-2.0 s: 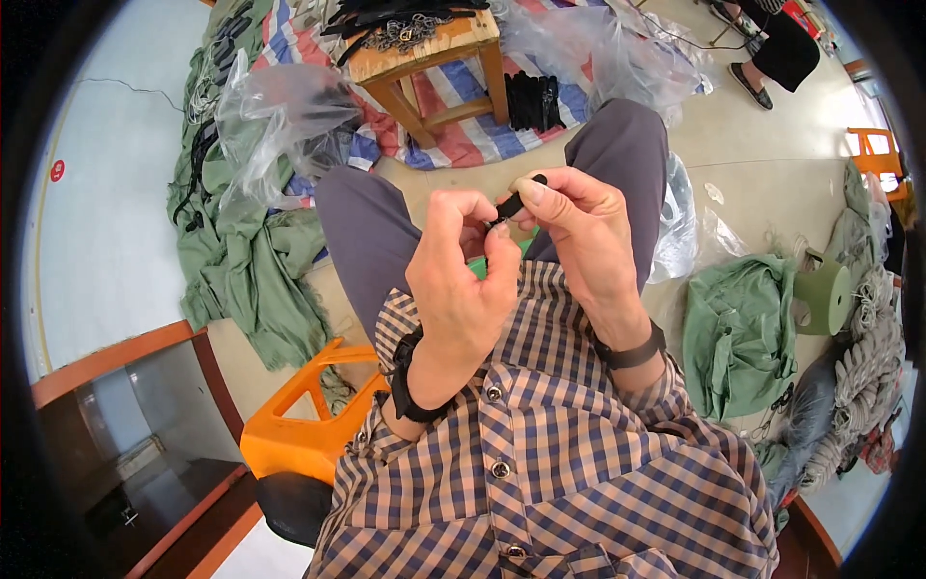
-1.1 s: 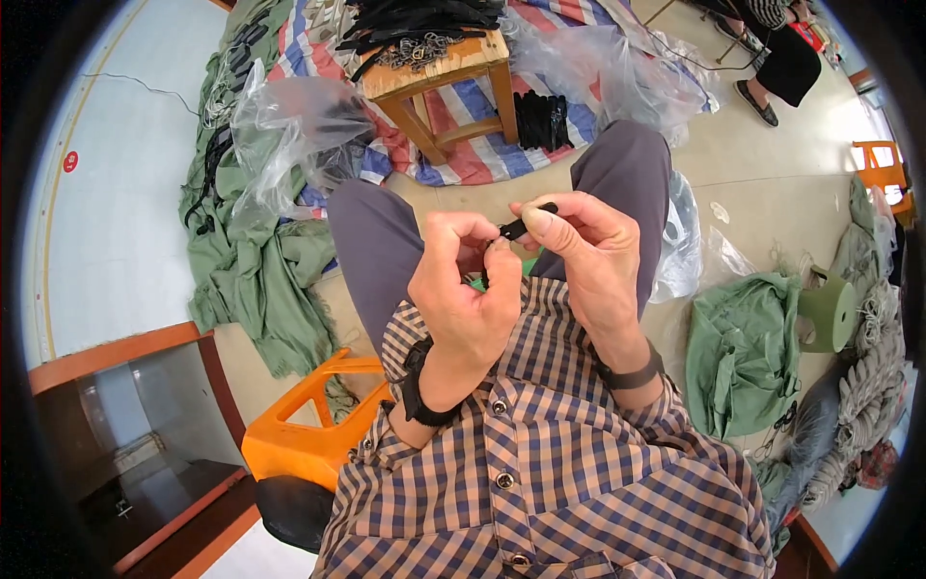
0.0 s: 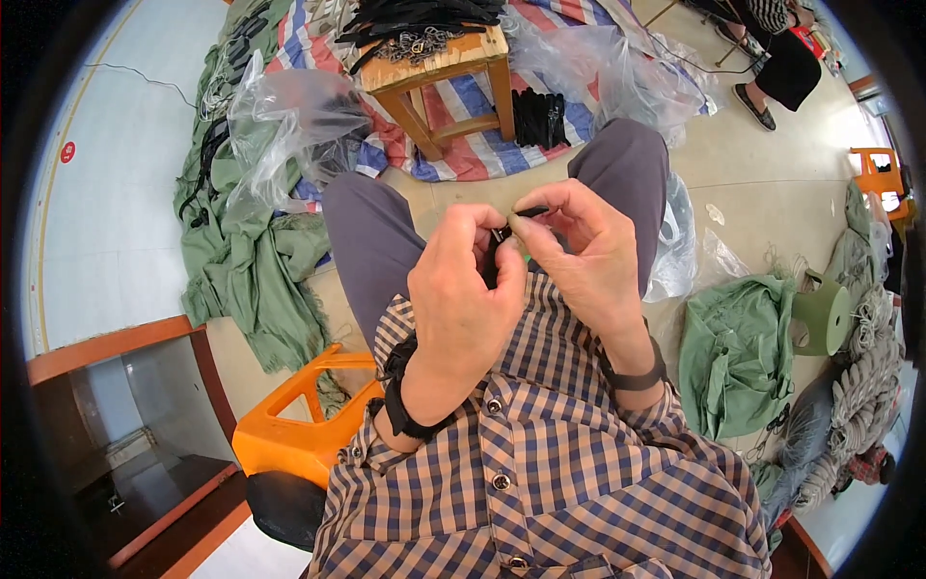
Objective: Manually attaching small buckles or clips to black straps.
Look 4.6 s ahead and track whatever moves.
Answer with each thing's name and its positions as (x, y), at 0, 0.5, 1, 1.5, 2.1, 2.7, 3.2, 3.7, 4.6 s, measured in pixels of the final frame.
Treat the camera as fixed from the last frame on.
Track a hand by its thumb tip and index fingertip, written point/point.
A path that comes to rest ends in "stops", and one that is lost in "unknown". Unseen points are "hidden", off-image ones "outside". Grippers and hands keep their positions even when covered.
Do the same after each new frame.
black strap with metal buckle: (502, 233) (509, 234) (498, 249) (496, 260) (505, 271) (498, 266) (493, 263) (485, 262) (485, 246)
left hand: (496, 240)/(493, 220) (502, 238)/(498, 217) (493, 255)/(482, 243) (493, 279)/(476, 259) (507, 295)/(487, 282) (504, 275)/(481, 267) (494, 265)/(474, 258) (490, 264)/(471, 248) (481, 256)/(456, 245)
right hand: (520, 226)/(522, 206) (530, 225)/(532, 201) (513, 239)/(512, 217) (512, 249)/(509, 231) (524, 249)/(513, 238) (517, 253)/(513, 238) (515, 265)/(509, 245) (513, 265)/(513, 242) (513, 252)/(511, 219)

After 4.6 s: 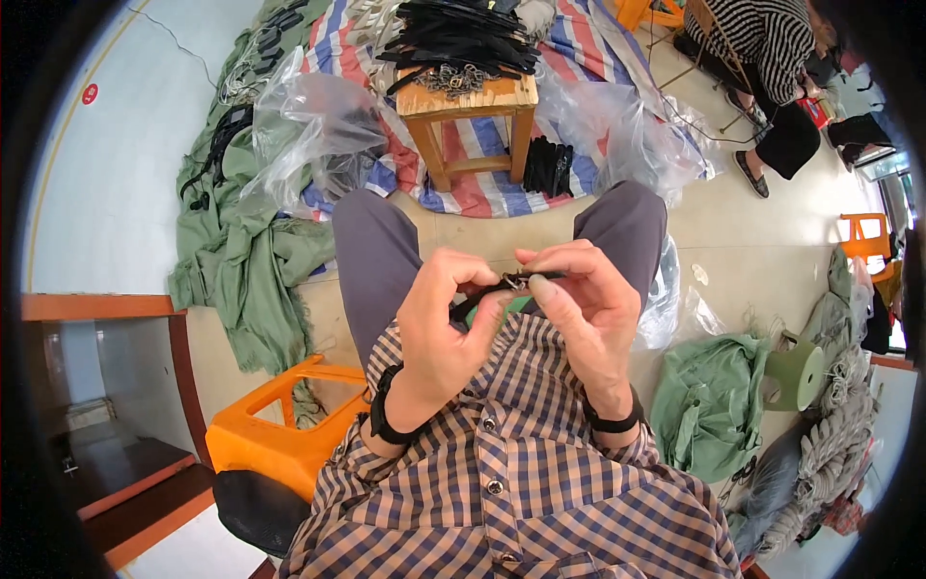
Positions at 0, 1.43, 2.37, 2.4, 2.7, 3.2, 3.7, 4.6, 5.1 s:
black strap with metal buckle: (509, 282) (511, 264) (514, 260) (515, 260) (501, 255) (500, 258) (507, 264) (512, 265) (501, 259)
left hand: (502, 291)/(484, 278) (499, 279)/(513, 280) (501, 274)/(504, 260) (503, 275)/(507, 260) (494, 269)/(496, 255) (491, 276)/(494, 264) (495, 274)/(500, 255) (499, 279)/(503, 270) (488, 278)/(504, 268)
right hand: (534, 291)/(536, 262) (533, 260)/(526, 250) (535, 259)/(524, 262) (535, 258)/(524, 261) (523, 269)/(515, 266) (529, 271)/(517, 274) (522, 274)/(512, 274) (526, 251)/(520, 249) (538, 235)/(509, 245)

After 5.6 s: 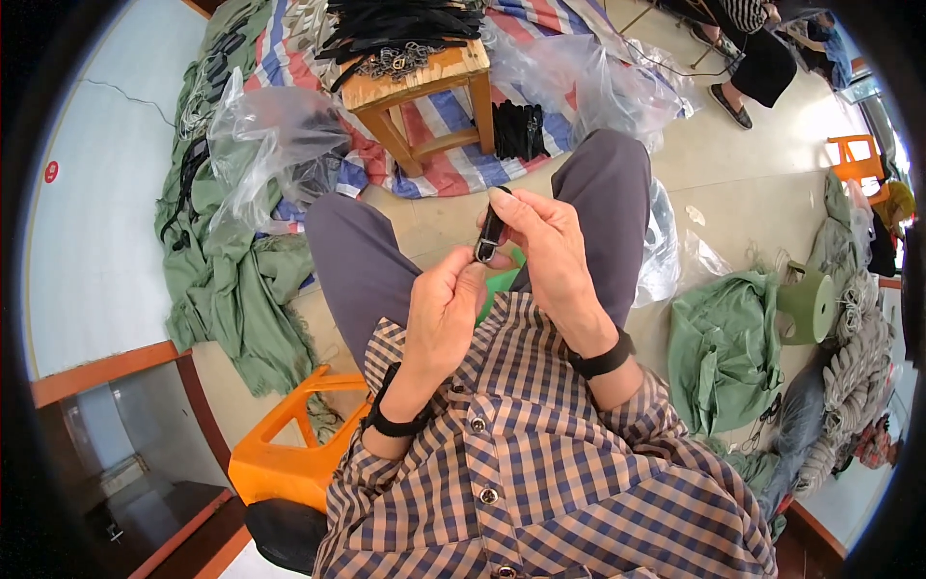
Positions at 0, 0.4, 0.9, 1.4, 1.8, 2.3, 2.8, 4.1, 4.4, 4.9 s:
black strap with metal buckle: (488, 242) (459, 236) (590, 100) (530, 121) (530, 124) (530, 124) hidden hidden hidden hidden
black strap: hidden hidden hidden hidden hidden hidden hidden outside outside (429, 231)
left hand: (480, 261)/(500, 256) (455, 258)/(473, 257) (460, 266)/(468, 263) (462, 281)/(464, 279) (459, 274)/(456, 274) (466, 270)/(464, 268) (478, 281)/(479, 274) (472, 275)/(472, 265) (456, 274)/(454, 260) (425, 251)/(426, 226)
right hand: (498, 195)/(489, 224) (470, 223)/(469, 246) (608, 76)/(597, 86) (528, 118)/(532, 131) (528, 182)/(527, 190) (536, 177)/(533, 183) (504, 66)/(506, 70) outside outside (436, 188)/(436, 196)

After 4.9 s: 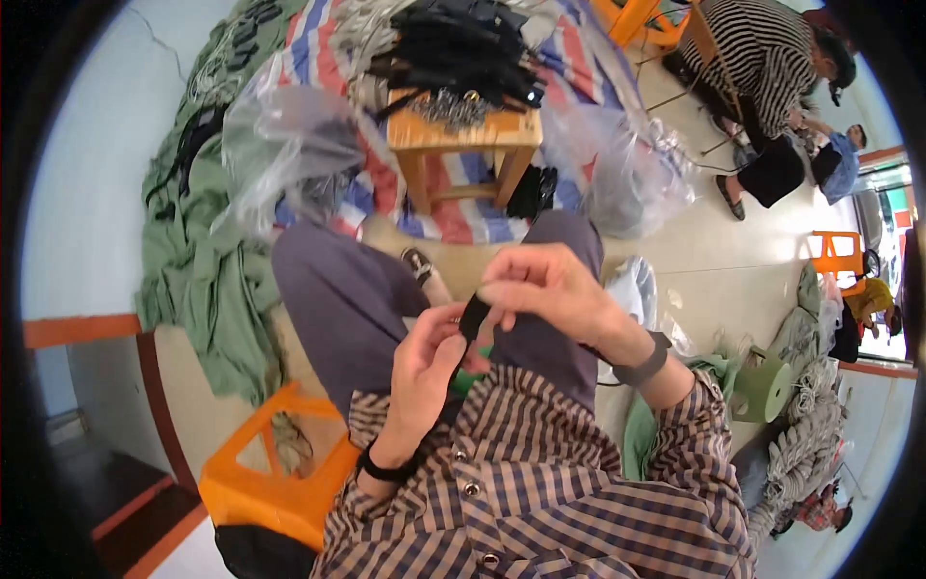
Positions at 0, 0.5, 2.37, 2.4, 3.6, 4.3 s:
black strap: (472, 320) (455, 327) (423, 328) (424, 325) (446, 307) (492, 345)
left hand: (461, 335)/(461, 306) (458, 347)/(471, 331) (416, 318)/(438, 311) (415, 318)/(438, 312) (442, 332)/(436, 289) (482, 358)/(487, 335)
right hand: (495, 288)/(489, 292) (480, 222)/(478, 228) (486, 150)/(487, 136) (487, 150)/(488, 135) (509, 428)/(487, 421) (543, 327)/(521, 302)

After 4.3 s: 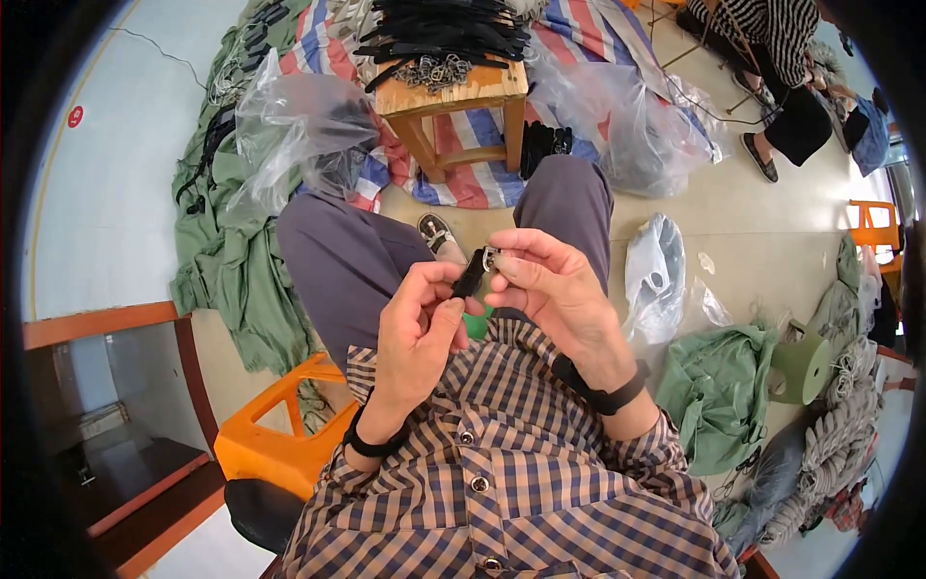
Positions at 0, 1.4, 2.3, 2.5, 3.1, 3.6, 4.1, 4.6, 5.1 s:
black strap: (466, 284) (444, 293) (447, 289) (451, 291) (477, 302) (465, 304) (452, 313) (443, 324) (463, 319)
small metal buckle: (489, 259) hidden (481, 280) (495, 277) (495, 286) (471, 305) (460, 309) (462, 312) (464, 316)
left hand: (455, 297)/(461, 273) (454, 301)/(451, 300) (453, 296)/(459, 272) (451, 300)/(459, 274) (465, 309)/(479, 303) (470, 312)/(467, 284) (469, 315)/(458, 299) (463, 317)/(453, 309) (485, 322)/(464, 308)
right hand: (515, 260)/(495, 237) (478, 314)/(476, 306) (495, 274)/(484, 285) (507, 269)/(497, 279) (508, 271)/(497, 286) (479, 297)/(473, 305) (483, 293)/(480, 306) (478, 296)/(482, 302) (484, 293)/(492, 301)

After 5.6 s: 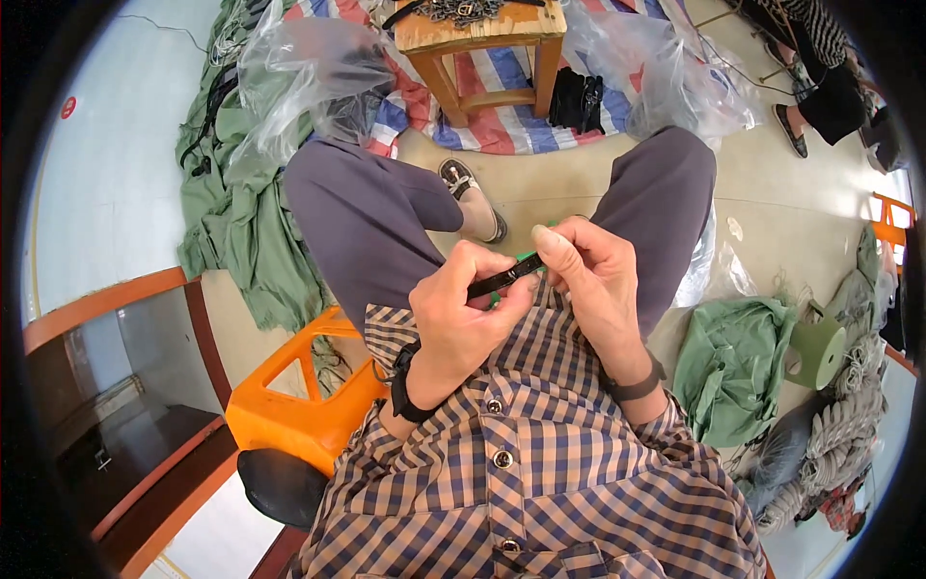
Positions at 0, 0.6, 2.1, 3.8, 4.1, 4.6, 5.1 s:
black strap: (505, 278) (515, 286) (514, 310) (503, 306) (503, 304) (514, 313) (512, 310)
small metal buckle: (512, 274) (503, 280) (516, 316) (514, 296) (515, 291) (524, 309) (517, 312)
left hand: (525, 278)/(504, 263) (485, 269)/(493, 261) (501, 297)/(539, 313) (496, 276)/(529, 286) (500, 276)/(533, 285) (512, 295)/(539, 303) (517, 307)/(534, 306)
right hand: (540, 239)/(543, 256) (536, 231)/(523, 243) (543, 233)/(516, 256) (537, 281)/(531, 266) (535, 278)/(529, 260) (542, 278)/(530, 270) (529, 285)/(522, 272)

